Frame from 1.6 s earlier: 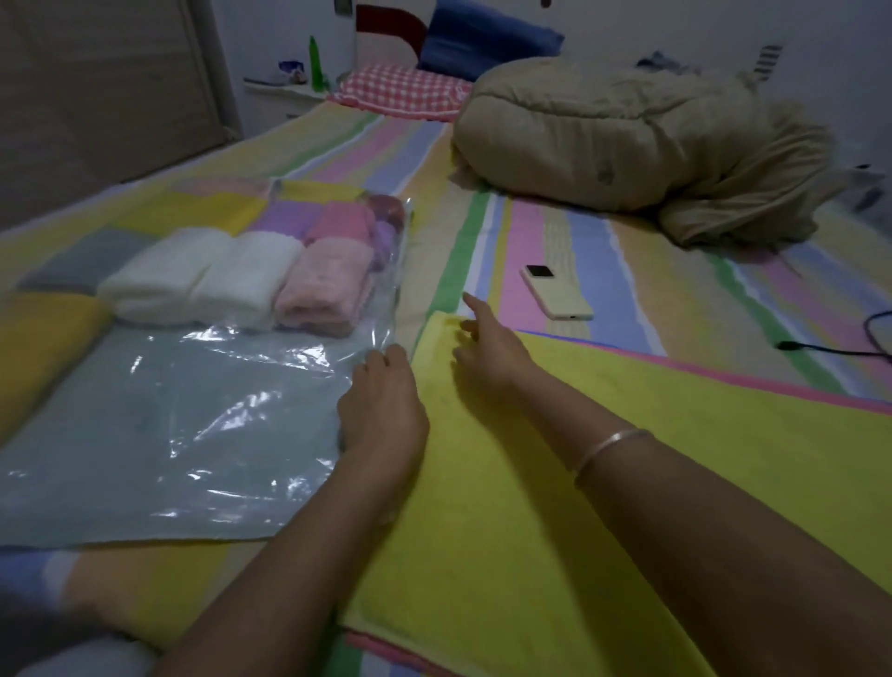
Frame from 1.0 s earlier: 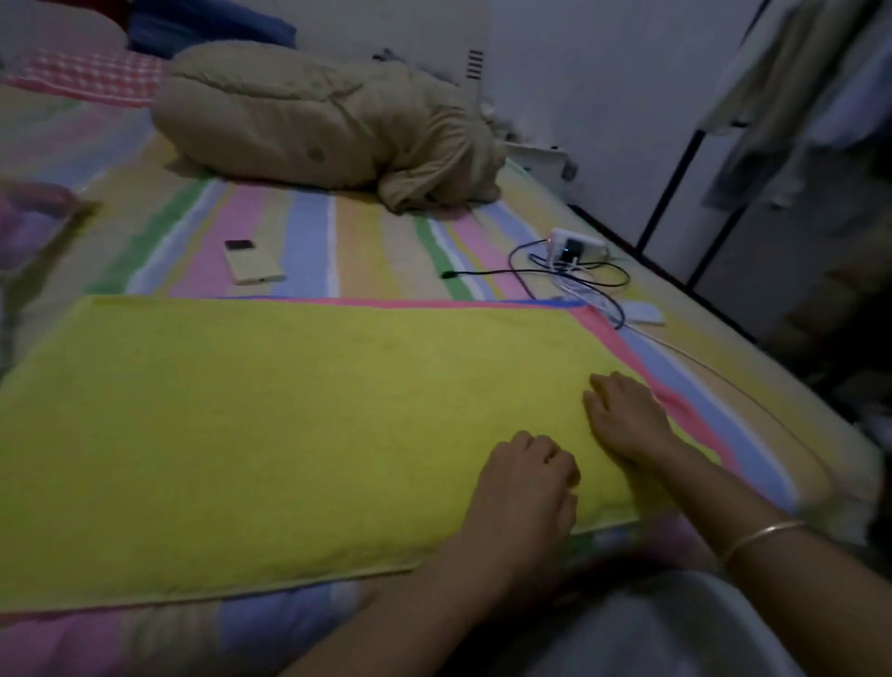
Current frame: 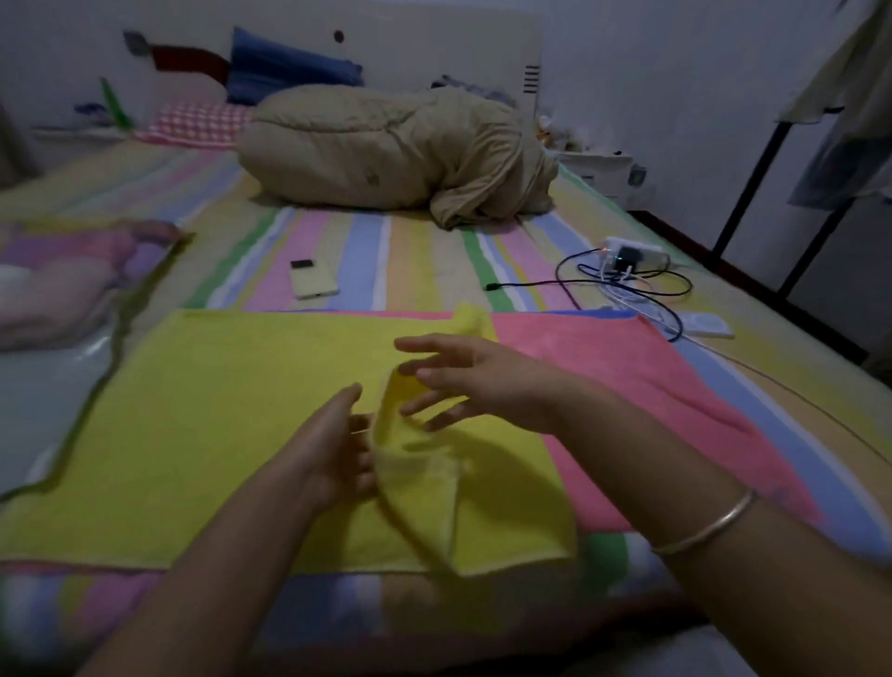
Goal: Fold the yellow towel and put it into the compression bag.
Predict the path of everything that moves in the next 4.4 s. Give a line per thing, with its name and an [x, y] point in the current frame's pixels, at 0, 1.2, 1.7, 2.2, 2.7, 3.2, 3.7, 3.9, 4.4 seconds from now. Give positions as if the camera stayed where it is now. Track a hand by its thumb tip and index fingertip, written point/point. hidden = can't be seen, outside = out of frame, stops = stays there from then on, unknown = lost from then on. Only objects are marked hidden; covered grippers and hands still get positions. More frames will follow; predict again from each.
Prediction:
yellow towel: [321, 433] [336, 442] [288, 442] [253, 425] [212, 420] [176, 409] [165, 414] [165, 414] [203, 405]
left hand: [371, 386]/[403, 422] [203, 445]/[178, 478] [107, 430]/[75, 453] [35, 477]/outside [78, 408]/[42, 445] [72, 402]/[54, 428] [167, 410]/[177, 380] [309, 455]/[325, 401] [319, 448]/[340, 415]
right hand: [421, 377]/[399, 350] [271, 294]/[280, 295] [266, 292]/[280, 294] [200, 298]/[217, 300] [172, 353]/[154, 352] [147, 333]/[144, 329] [252, 332]/[267, 305] [342, 347]/[361, 322] [377, 318]/[393, 330]

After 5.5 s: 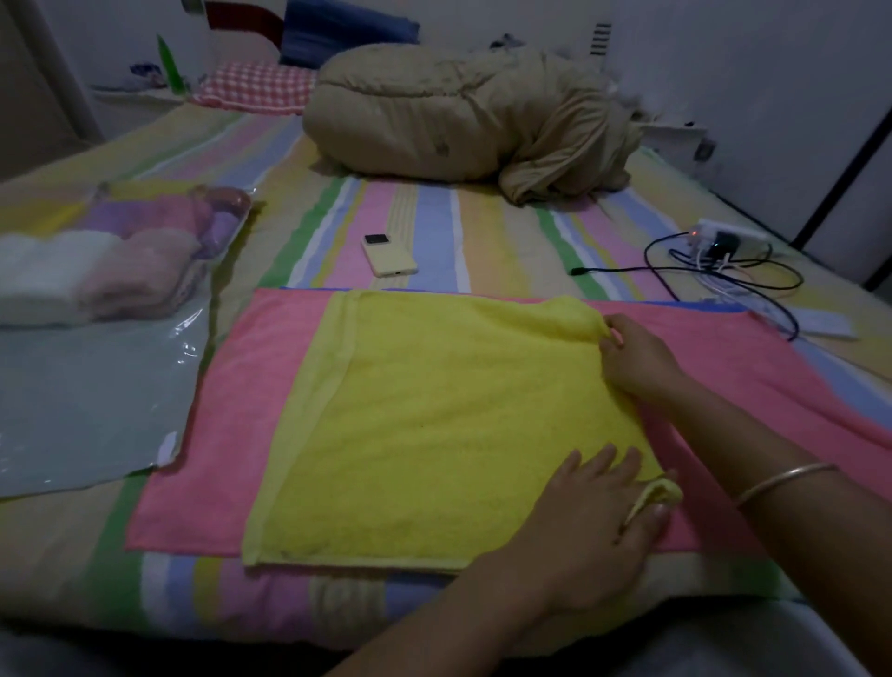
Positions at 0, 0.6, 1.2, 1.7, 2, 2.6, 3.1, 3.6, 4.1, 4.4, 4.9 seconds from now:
yellow towel: [453, 419] [484, 428] [436, 418] [420, 409] [405, 406] [413, 416] [459, 425] [447, 409] [368, 420] [369, 423] [382, 435]
left hand: [680, 501]/[675, 469] [428, 423]/[425, 391] [325, 411]/[304, 415] [322, 396]/[308, 416] [292, 401]/[282, 427] [285, 418]/[271, 440] [368, 428]/[370, 381] [491, 403]/[498, 388] [308, 367]/[336, 411] [362, 371]/[334, 402] [354, 412]/[327, 397]
right hand: [604, 336]/[597, 321] [589, 338]/[583, 311] [367, 302]/[346, 285] [373, 271]/[384, 274] [351, 275]/[361, 275] [332, 321]/[331, 314] [561, 336]/[578, 323] [549, 317]/[533, 293] [426, 300]/[405, 290] [419, 372]/[397, 353] [397, 290]/[402, 275]

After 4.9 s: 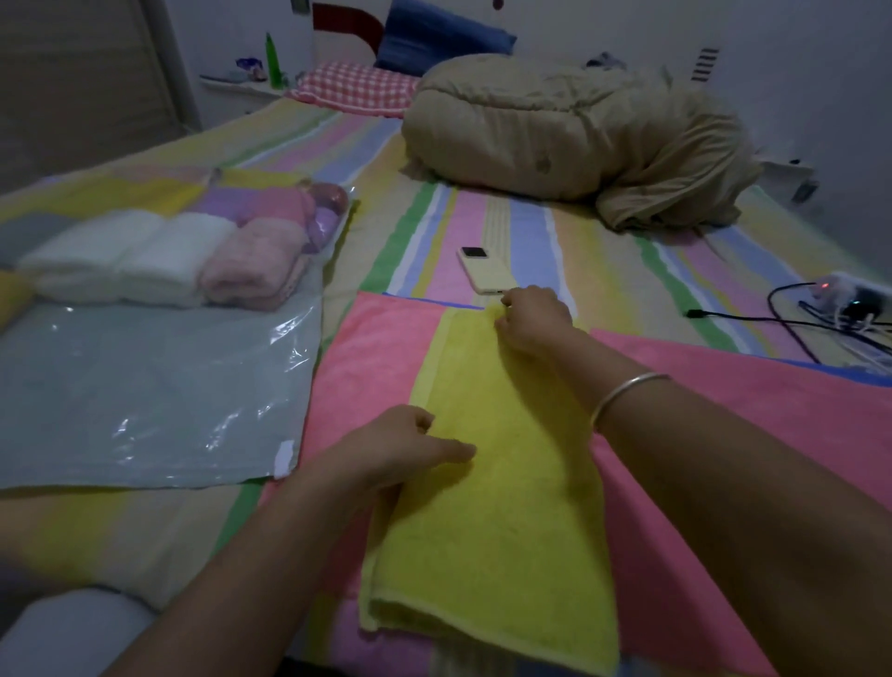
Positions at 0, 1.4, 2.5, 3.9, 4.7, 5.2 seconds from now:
yellow towel: [495, 475] [509, 462] [520, 466] [520, 386] [2, 565] outside
clear plastic compression bag: [153, 321] [153, 321] [153, 321] [153, 321] [153, 321] [78, 317]
left hand: [475, 448]/[435, 421] [494, 556]/[500, 504] [438, 448]/[424, 455] [479, 346]/[434, 359] [21, 500]/[136, 443] outside
right hand: [506, 312]/[510, 296] [562, 601]/[513, 536] [576, 462]/[572, 492] [568, 368]/[596, 387] [153, 424]/[154, 388] [50, 476]/[75, 430]

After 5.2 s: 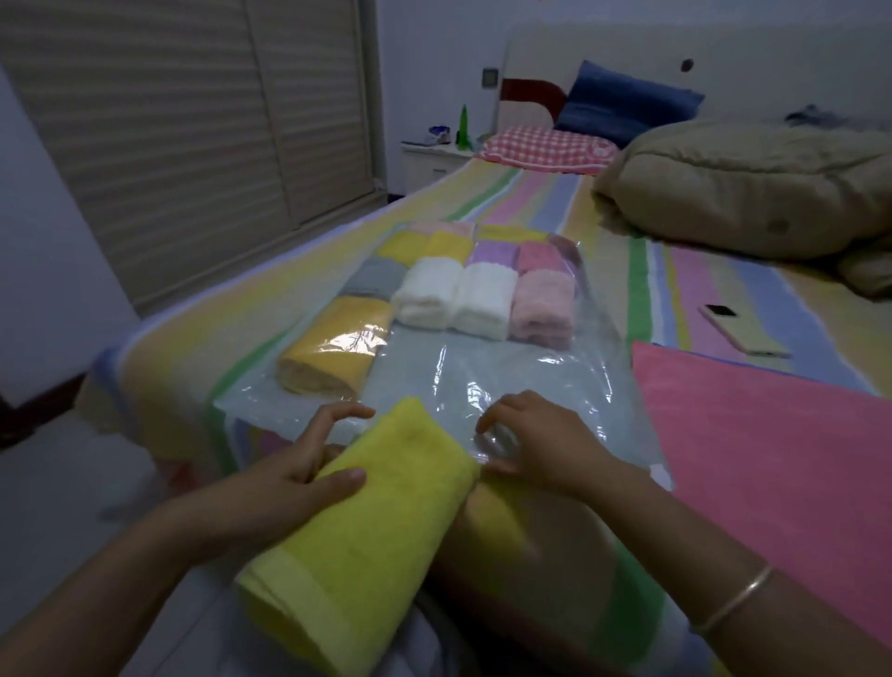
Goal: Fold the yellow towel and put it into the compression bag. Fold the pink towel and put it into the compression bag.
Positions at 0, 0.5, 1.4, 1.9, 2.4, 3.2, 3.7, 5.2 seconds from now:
yellow towel: [365, 530] [430, 489] [435, 380] [405, 345] stops
pink towel with rabbit print: [787, 475] [787, 475] [787, 475] [787, 475] [787, 475] [787, 475] [787, 475] [811, 551]
clear plastic compression bag: [453, 342] [460, 336] [480, 334] [466, 342] [452, 345] stops
left hand: [370, 465]/[382, 408] [400, 435]/[444, 427] [430, 334]/[418, 319] [425, 354]/[428, 321] [531, 494]/[527, 450] outside outside outside
right hand: [475, 462]/[478, 430] [508, 364]/[509, 367] [515, 326]/[513, 335] [514, 355]/[515, 356] [512, 447]/[500, 436] outside outside outside

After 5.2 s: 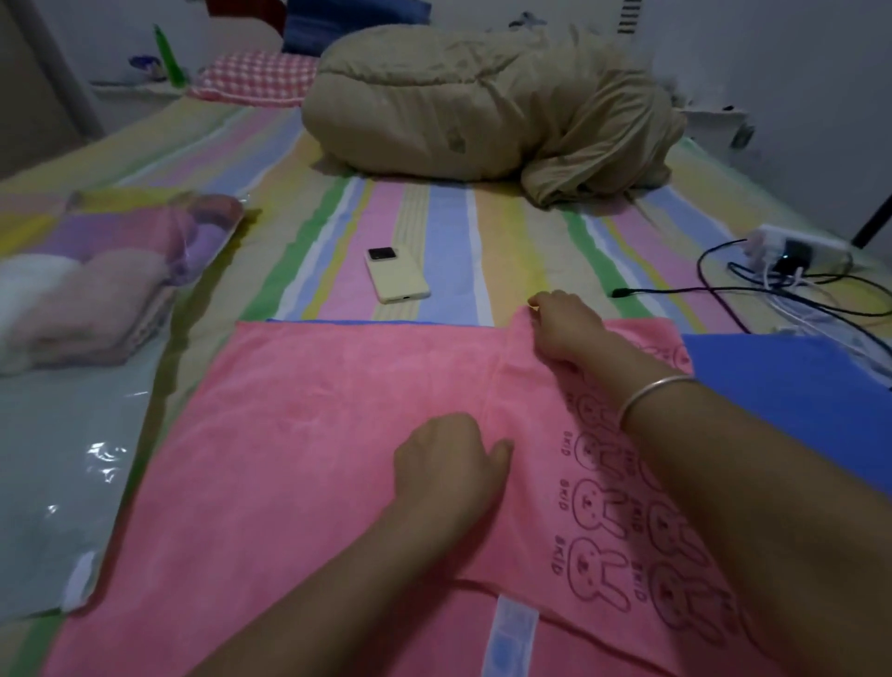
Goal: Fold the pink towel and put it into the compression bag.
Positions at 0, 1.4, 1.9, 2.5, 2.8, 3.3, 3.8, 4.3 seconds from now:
pink towel with rabbit print: [474, 489] [388, 479] [382, 491] [382, 491] [365, 491] [365, 498] [330, 506] [275, 519]
left hand: [507, 432]/[469, 449] [102, 527]/[62, 575] [337, 562]/[327, 491] [314, 608]/[298, 482] [547, 571]/[562, 545] [595, 582]/[558, 574] [356, 605]/[356, 559] [46, 650]/[126, 545]
right hand: [537, 322]/[536, 303] [246, 323]/[266, 298] [470, 462]/[489, 405] outside/[545, 548] [553, 427]/[537, 431] [526, 333]/[521, 340] [454, 298]/[441, 280] [250, 319]/[245, 318]

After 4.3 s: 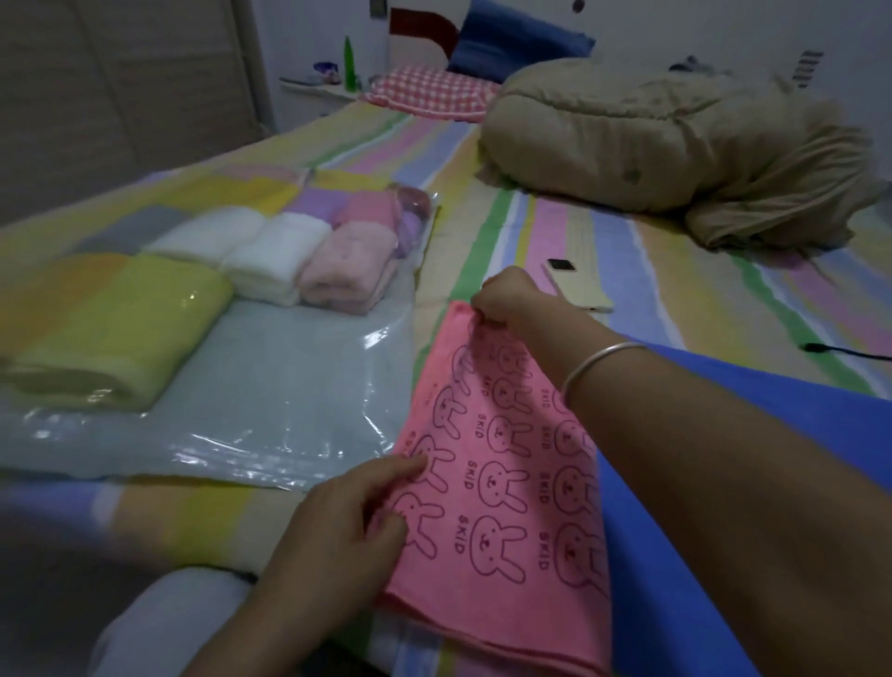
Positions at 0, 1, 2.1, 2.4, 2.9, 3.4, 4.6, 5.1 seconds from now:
pink towel with rabbit print: [502, 475] [513, 459] [534, 468] [538, 464] [547, 452] [521, 382] [405, 524] outside
left hand: [398, 520]/[438, 458] [502, 538]/[503, 485] [473, 464]/[450, 484] [471, 447]/[450, 404] [490, 561]/[545, 497] [479, 338]/[460, 358] [394, 492]/[411, 389] outside
right hand: [475, 299]/[477, 297] [616, 594]/[554, 525] [634, 486]/[636, 529] [624, 476]/[635, 524] [646, 502]/[667, 443] [581, 354]/[594, 361] [461, 379]/[465, 364] [272, 449]/[275, 419]

